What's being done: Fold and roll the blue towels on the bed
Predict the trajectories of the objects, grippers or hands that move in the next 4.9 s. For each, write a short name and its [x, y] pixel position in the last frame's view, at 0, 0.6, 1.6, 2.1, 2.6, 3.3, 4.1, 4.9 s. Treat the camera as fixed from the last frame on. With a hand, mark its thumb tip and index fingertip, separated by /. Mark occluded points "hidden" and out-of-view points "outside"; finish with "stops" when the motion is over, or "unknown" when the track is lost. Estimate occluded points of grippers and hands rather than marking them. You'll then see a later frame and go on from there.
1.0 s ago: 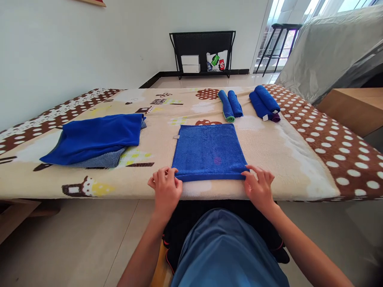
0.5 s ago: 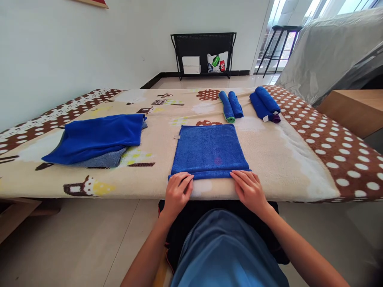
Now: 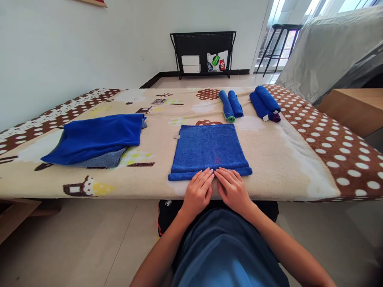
left hand: [209, 185]/[217, 174] [204, 183]/[211, 172] [179, 182]/[186, 172] [172, 178]/[175, 173] [168, 185]/[172, 182] [203, 185]/[212, 177] [197, 182]/[201, 171] [185, 178]/[188, 170]
right hand: [221, 183]/[215, 174] [221, 182]/[217, 173] [249, 178]/[242, 171] [249, 173]/[246, 168] [256, 177]/[252, 176] [227, 183]/[217, 175] [230, 178]/[225, 169] [242, 173]/[237, 167]

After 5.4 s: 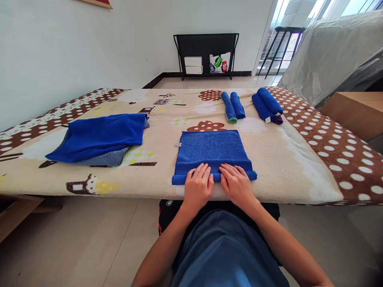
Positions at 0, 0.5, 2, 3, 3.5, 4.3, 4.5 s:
left hand: [210, 176]/[212, 168] [200, 175]/[202, 168] [178, 176]/[181, 167] [173, 183]/[181, 180] [208, 185]/[218, 175] [212, 186]/[221, 173] [205, 180]/[208, 169]
right hand: [223, 175]/[219, 169] [231, 175]/[227, 169] [255, 170]/[250, 163] [255, 180]/[248, 176] [226, 184]/[215, 175] [227, 185]/[216, 177] [231, 178]/[225, 169]

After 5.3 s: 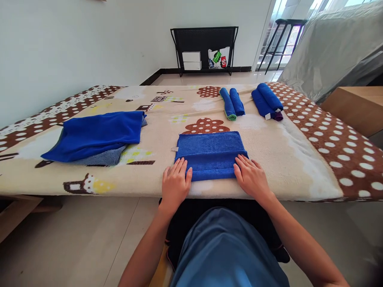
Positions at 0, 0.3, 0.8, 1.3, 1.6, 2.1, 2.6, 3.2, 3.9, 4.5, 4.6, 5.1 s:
left hand: [192, 171]/[191, 161] [211, 171]/[213, 161] [193, 167]/[194, 161] [187, 167]/[187, 159] [210, 168]/[212, 159] [191, 166]/[189, 158] [205, 163]/[204, 155] [212, 163]/[213, 154] [188, 170]/[191, 163] [179, 176]/[188, 169] [180, 173]/[188, 168] [202, 174]/[208, 167]
right hand: [234, 166]/[234, 159] [216, 170]/[212, 163] [224, 164]/[224, 159] [236, 160]/[236, 156] [215, 166]/[211, 160] [238, 161]/[236, 155] [233, 160]/[235, 153] [218, 161]/[214, 154] [240, 166]/[236, 159] [245, 170]/[237, 165] [245, 169]/[237, 164] [228, 175]/[217, 166]

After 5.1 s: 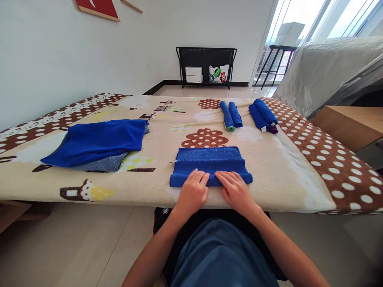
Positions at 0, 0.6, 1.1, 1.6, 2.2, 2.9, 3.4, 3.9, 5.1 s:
left hand: [202, 183]/[208, 176] [203, 186]/[209, 176] [184, 179]/[184, 172] [204, 175]/[202, 167] [211, 173]/[213, 166] [182, 151]/[182, 148] [182, 146]/[181, 147] [204, 157]/[206, 147] [188, 182]/[195, 174]
right hand: [227, 185]/[217, 175] [225, 187]/[220, 178] [237, 178]/[238, 170] [225, 170]/[224, 165] [215, 172]/[213, 167] [236, 149]/[235, 146] [235, 145]/[235, 144] [218, 153]/[215, 145] [234, 178]/[229, 176]

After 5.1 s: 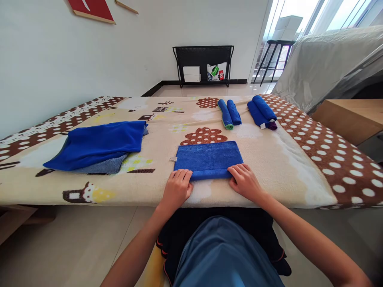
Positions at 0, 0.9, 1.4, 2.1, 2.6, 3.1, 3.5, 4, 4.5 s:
left hand: [187, 181]/[194, 173] [197, 177]/[196, 167] [209, 168]/[210, 162] [205, 161]/[204, 153] [188, 157]/[183, 150] [177, 181]/[186, 171] [179, 174]/[184, 170] [203, 177]/[207, 165] [179, 184]/[185, 168]
right hand: [233, 176]/[228, 173] [226, 176]/[223, 164] [214, 170]/[209, 164] [216, 163]/[209, 156] [230, 155]/[229, 147] [245, 173]/[234, 165] [240, 169]/[233, 160] [219, 177]/[206, 165] [243, 177]/[233, 166]

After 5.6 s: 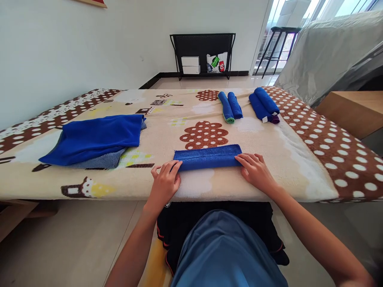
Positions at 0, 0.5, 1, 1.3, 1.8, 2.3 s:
blue towel with white tag: [208, 158] [206, 153] [207, 152] [207, 150] stops
left hand: [176, 174]/[184, 163] [175, 160]/[178, 151] [200, 159]/[204, 148] [207, 155]/[208, 144] [190, 157]/[192, 144] [185, 155]/[188, 145]
right hand: [245, 166]/[235, 159] [241, 152]/[234, 144] [223, 151]/[216, 144] [214, 152]/[208, 143] [228, 152]/[222, 140] [234, 149]/[227, 140]

